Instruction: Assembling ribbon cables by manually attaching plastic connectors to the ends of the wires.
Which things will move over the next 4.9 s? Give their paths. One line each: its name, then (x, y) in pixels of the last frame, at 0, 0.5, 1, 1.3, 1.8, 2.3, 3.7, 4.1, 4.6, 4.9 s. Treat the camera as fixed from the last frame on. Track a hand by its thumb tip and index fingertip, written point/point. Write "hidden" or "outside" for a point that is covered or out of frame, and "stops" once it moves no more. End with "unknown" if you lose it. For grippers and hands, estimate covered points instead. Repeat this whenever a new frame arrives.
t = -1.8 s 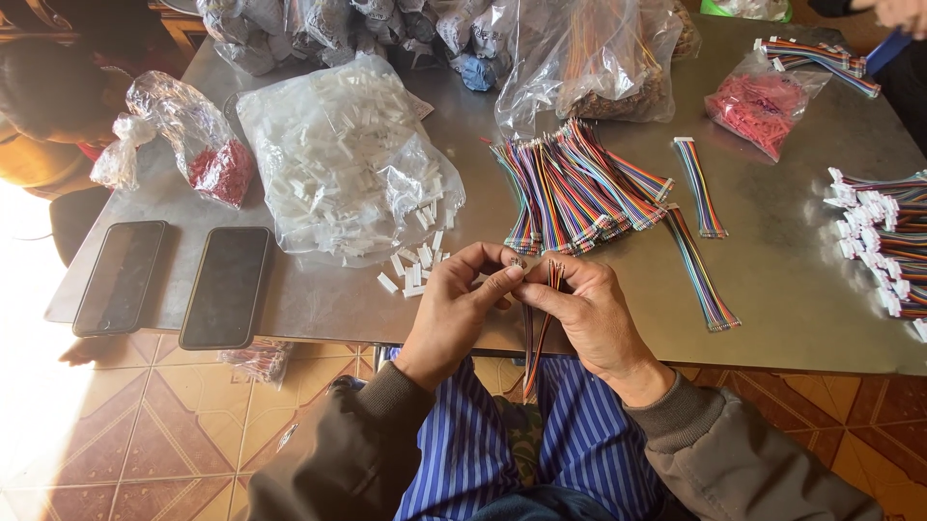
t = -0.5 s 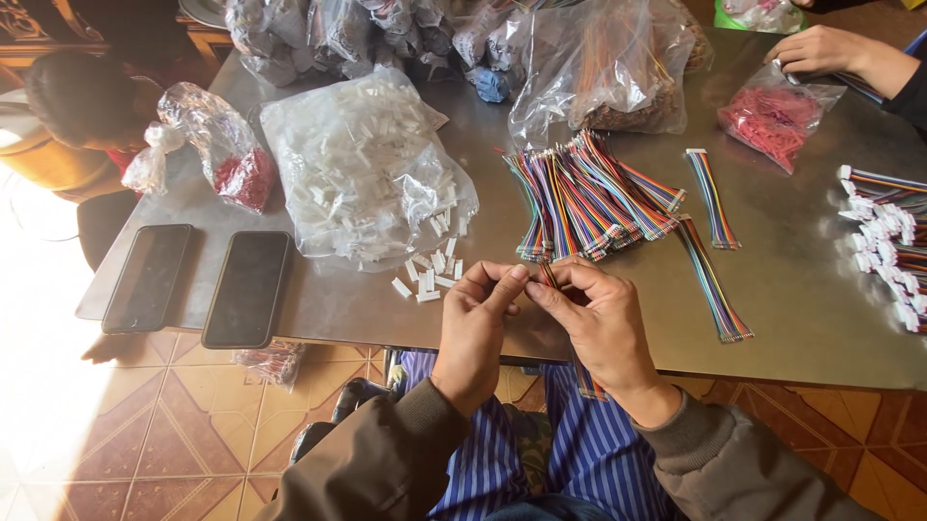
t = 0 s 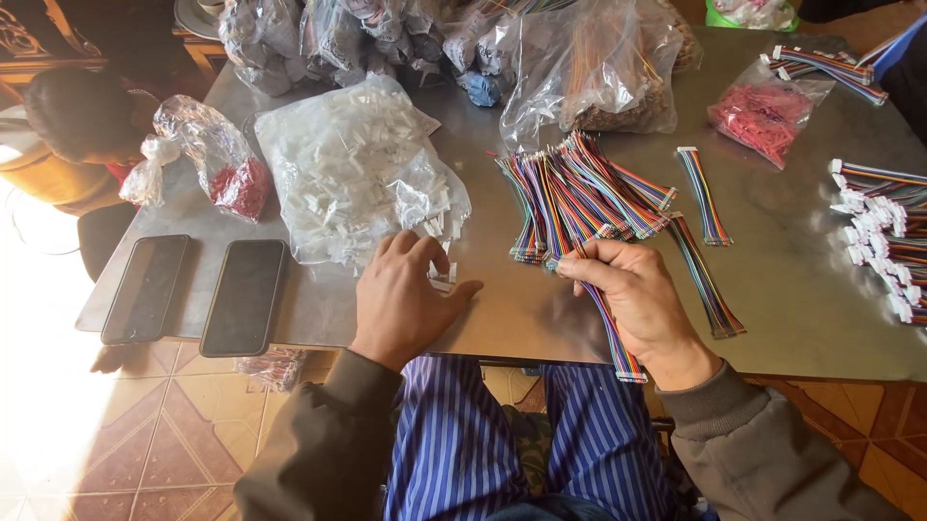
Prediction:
multicolored ribbon cable: (601, 314) (591, 322) (597, 321) (596, 322) (593, 316) (585, 313) (598, 332) (599, 337) (597, 325) (596, 321)
white plastic connector: hidden hidden (477, 260) (506, 259) (516, 263) (517, 266) (529, 280) (530, 283) (523, 281) (522, 280)
left hand: (474, 290)/(440, 273) (478, 280)/(465, 271) (468, 273)/(466, 269) (500, 274)/(501, 264) (511, 267)/(513, 257) (512, 266)/(518, 246) (522, 288)/(530, 261) (524, 292)/(530, 264) (515, 291)/(524, 267) (515, 291)/(523, 266)
right hand: (561, 261)/(565, 272) (543, 278)/(543, 286) (548, 277)/(552, 286) (546, 271)/(542, 276) (548, 270)/(543, 271) (540, 285)/(538, 290) (546, 292)/(546, 308) (545, 296)/(549, 310) (535, 294)/(540, 312) (538, 290)/(540, 301)

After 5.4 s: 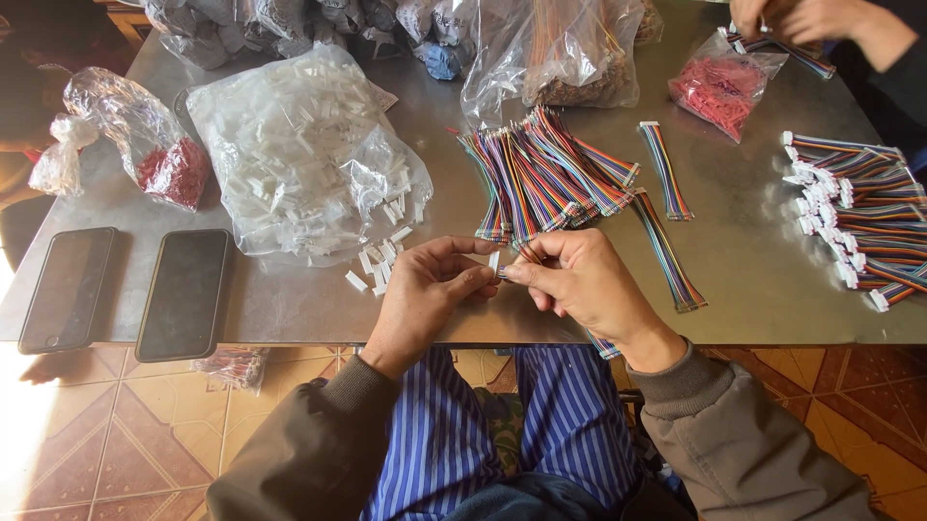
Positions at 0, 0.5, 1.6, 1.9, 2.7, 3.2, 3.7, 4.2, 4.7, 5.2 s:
multicolored ribbon cable: (568, 301) (564, 301) (554, 295) (556, 298) (530, 278) (511, 217) (516, 217) (546, 245) (546, 301) (530, 318)
white plastic connector: (494, 262) (492, 259) (490, 256) (492, 249) (490, 241) (511, 139) (526, 137) (570, 173) (510, 226) (484, 260)
left hand: (492, 274)/(495, 248) (487, 270)/(492, 245) (486, 268)/(490, 243) (483, 247)/(493, 255) (489, 240)/(499, 258) (523, 291)/(519, 300) (517, 292)/(512, 298) (534, 323)/(522, 325) (509, 254)/(466, 212) (508, 263)/(501, 261)
right hand: (509, 271)/(518, 281) (505, 279)/(514, 287) (504, 268)/(500, 276) (507, 265)/(501, 274) (489, 253)/(486, 268) (546, 209)/(533, 216) (506, 257)/(510, 263) (561, 206)/(563, 211) (519, 246)/(530, 250) (500, 284)/(505, 288)

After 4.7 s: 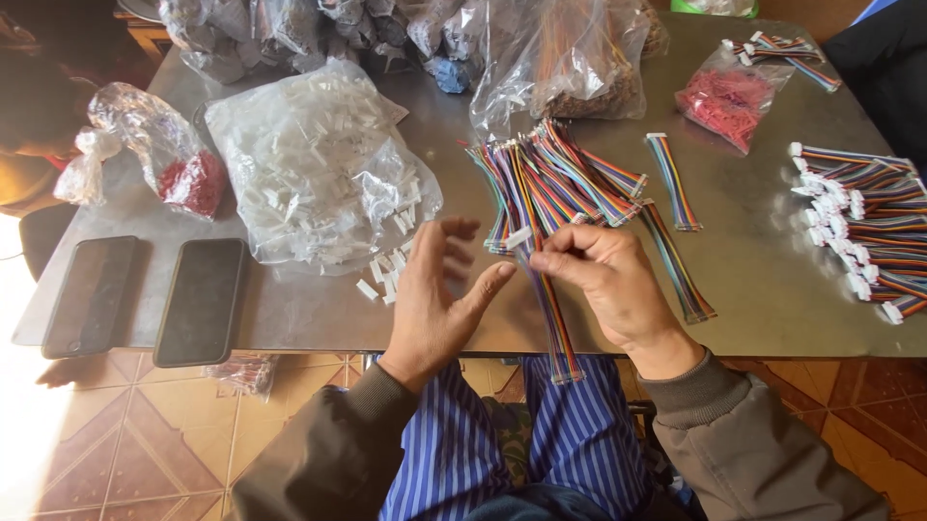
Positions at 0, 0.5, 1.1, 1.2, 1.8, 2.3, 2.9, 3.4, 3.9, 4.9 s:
multicolored ribbon cable: (552, 311) (536, 329) (559, 333) (555, 328) (560, 315) (557, 327) (558, 327) (561, 329) (567, 332) (573, 325)
white plastic connector: (517, 237) (491, 270) (503, 279) (501, 272) (494, 271) (492, 262) (497, 265) stops
left hand: (516, 265)/(473, 223) (515, 274)/(508, 272) (515, 287)/(508, 288) (517, 266)/(509, 275) (509, 281)/(506, 269) (486, 258)/(493, 246) (491, 259)/(499, 250) (494, 259)/(502, 249) (501, 263)/(507, 250) (503, 280)/(505, 258)
right hand: (525, 257)/(536, 261) (506, 294)/(511, 298) (512, 297)/(519, 301) (510, 288)/(512, 292) (529, 258)/(528, 266) (523, 264)/(522, 273) (518, 267)/(519, 276) (522, 264)/(522, 277) (525, 267)/(526, 282) (519, 266)/(514, 282)

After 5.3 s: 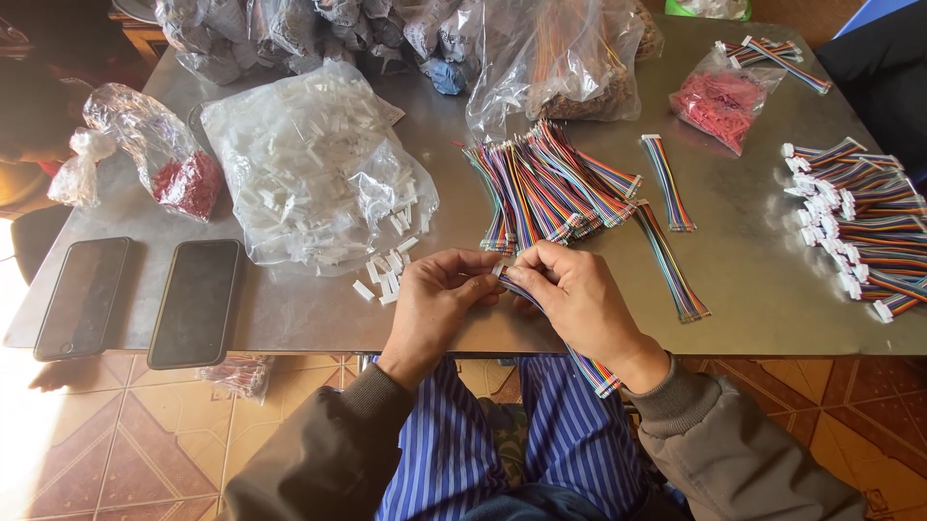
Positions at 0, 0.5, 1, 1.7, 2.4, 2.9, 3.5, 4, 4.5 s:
multicolored ribbon cable: (563, 329) (551, 323) (536, 325) (535, 321) (519, 321) (495, 306) (494, 300) (506, 308) (682, 245)
white plastic connector: (500, 268) (497, 265) (494, 267) (484, 257) (482, 253) (457, 235) (460, 227) (469, 236) (652, 194)
left hand: (497, 281)/(499, 258) (500, 254)/(507, 269) (490, 258)/(500, 275) (476, 249)/(487, 263) (484, 257)/(481, 233) (466, 243)/(460, 214) (481, 258)/(462, 211) (487, 265)/(469, 218) (475, 240)/(470, 212)
right hand: (515, 271)/(511, 282) (511, 271)/(507, 282) (499, 270)/(496, 285) (501, 283)/(504, 290) (487, 296)/(489, 299) (486, 308)/(488, 309) (499, 306)/(502, 307) (490, 310)/(495, 312) (676, 211)/(685, 216)

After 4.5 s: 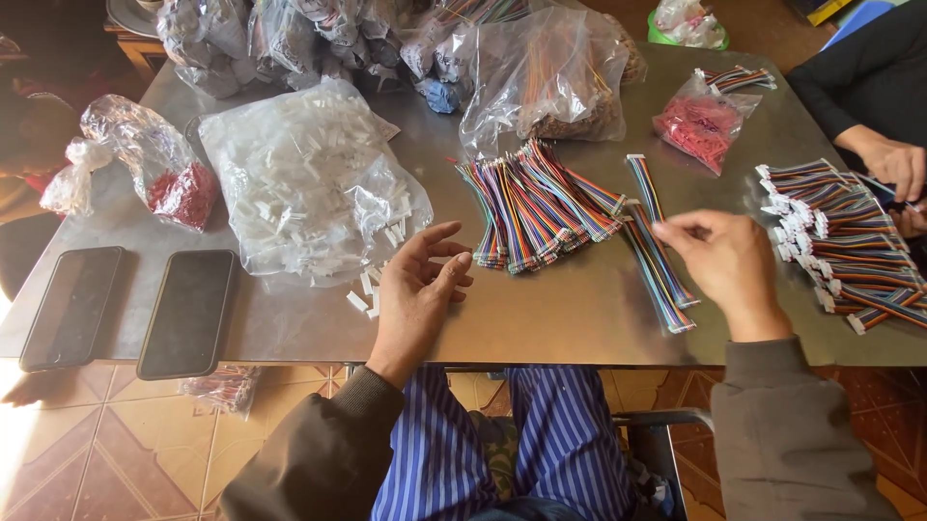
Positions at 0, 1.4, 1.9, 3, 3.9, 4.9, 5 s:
multicolored ribbon cable: hidden (501, 243) (500, 249) (543, 295) (538, 328) (538, 310) (524, 303)
left hand: (466, 254)/(461, 227) (494, 303)/(485, 257) (494, 298)/(470, 242) (528, 350)/(518, 277) (513, 292)/(501, 275) (492, 284)/(486, 294) (485, 275)/(485, 287)
right hand: (658, 228)/(667, 232) (488, 293)/(499, 300) (494, 288)/(498, 293) (539, 250)/(540, 244) (508, 278)/(511, 280) (493, 312)/(496, 314) (475, 303)/(476, 306)

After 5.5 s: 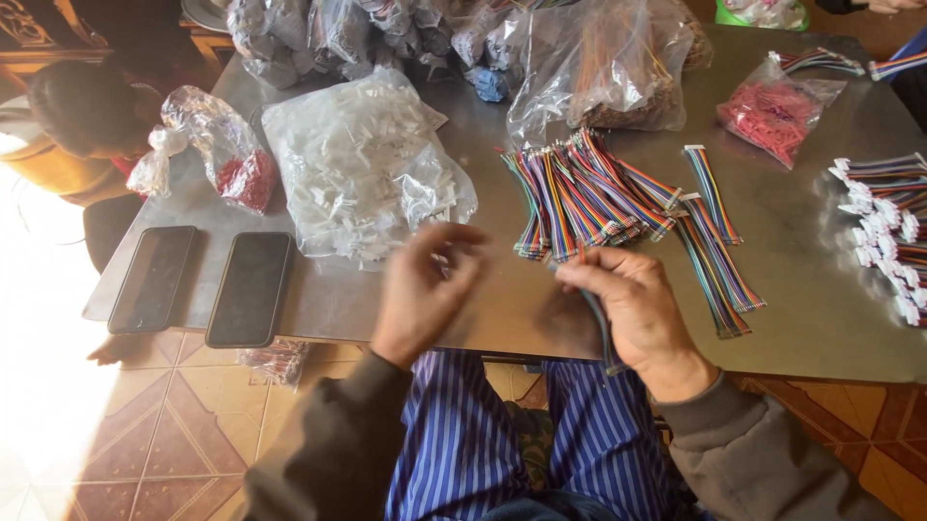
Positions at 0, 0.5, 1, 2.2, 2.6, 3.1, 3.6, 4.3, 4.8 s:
left hand: (482, 255)/(488, 241) (455, 278)/(449, 273) (535, 284)/(529, 269) (521, 262)/(534, 246) (529, 266)/(537, 251) (531, 279)/(539, 254) stops
right hand: (562, 269)/(564, 273) (558, 273)/(564, 284) (551, 281)/(552, 289) (551, 290)/(548, 293) (545, 289)/(548, 299) (554, 290)/(559, 303) (547, 294)/(557, 300) (550, 293)/(555, 298) (551, 291)/(554, 291)

